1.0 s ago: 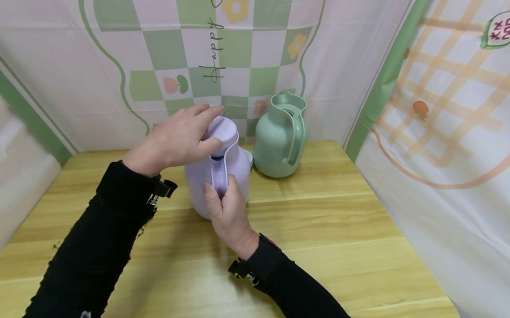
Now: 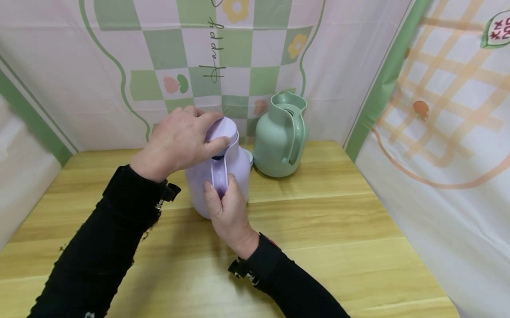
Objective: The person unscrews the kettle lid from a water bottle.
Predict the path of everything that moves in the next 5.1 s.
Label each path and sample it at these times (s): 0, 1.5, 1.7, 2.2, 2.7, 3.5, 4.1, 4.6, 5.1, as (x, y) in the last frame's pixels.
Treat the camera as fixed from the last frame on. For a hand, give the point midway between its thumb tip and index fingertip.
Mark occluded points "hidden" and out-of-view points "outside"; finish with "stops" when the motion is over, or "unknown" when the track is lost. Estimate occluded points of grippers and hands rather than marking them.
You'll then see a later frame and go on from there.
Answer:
purple and grey kettle lid: (218, 133) (219, 130) (218, 129) (217, 125) (214, 122) (191, 113) (166, 122) (160, 140) (161, 155)
left hand: (235, 129) (235, 126) (235, 124) (231, 114) (226, 107) (193, 103) (165, 113) (163, 132) (164, 149)

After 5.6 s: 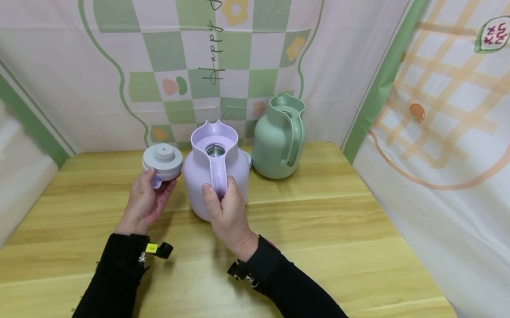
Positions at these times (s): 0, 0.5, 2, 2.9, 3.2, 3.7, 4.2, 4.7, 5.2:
purple thermos kettle: (216, 174) (216, 173) (198, 158) (191, 149) (191, 148) stops
purple and grey kettle lid: (163, 163) (164, 164) (144, 168) (144, 172) (144, 172) (146, 173) (146, 174) (148, 173) (148, 169)
left hand: (170, 161) (177, 169) (156, 176) (158, 180) (157, 182) (159, 182) (160, 183) (159, 183) (157, 178)
right hand: (220, 185) (219, 184) (197, 165) (191, 155) (190, 151) (191, 146) stops

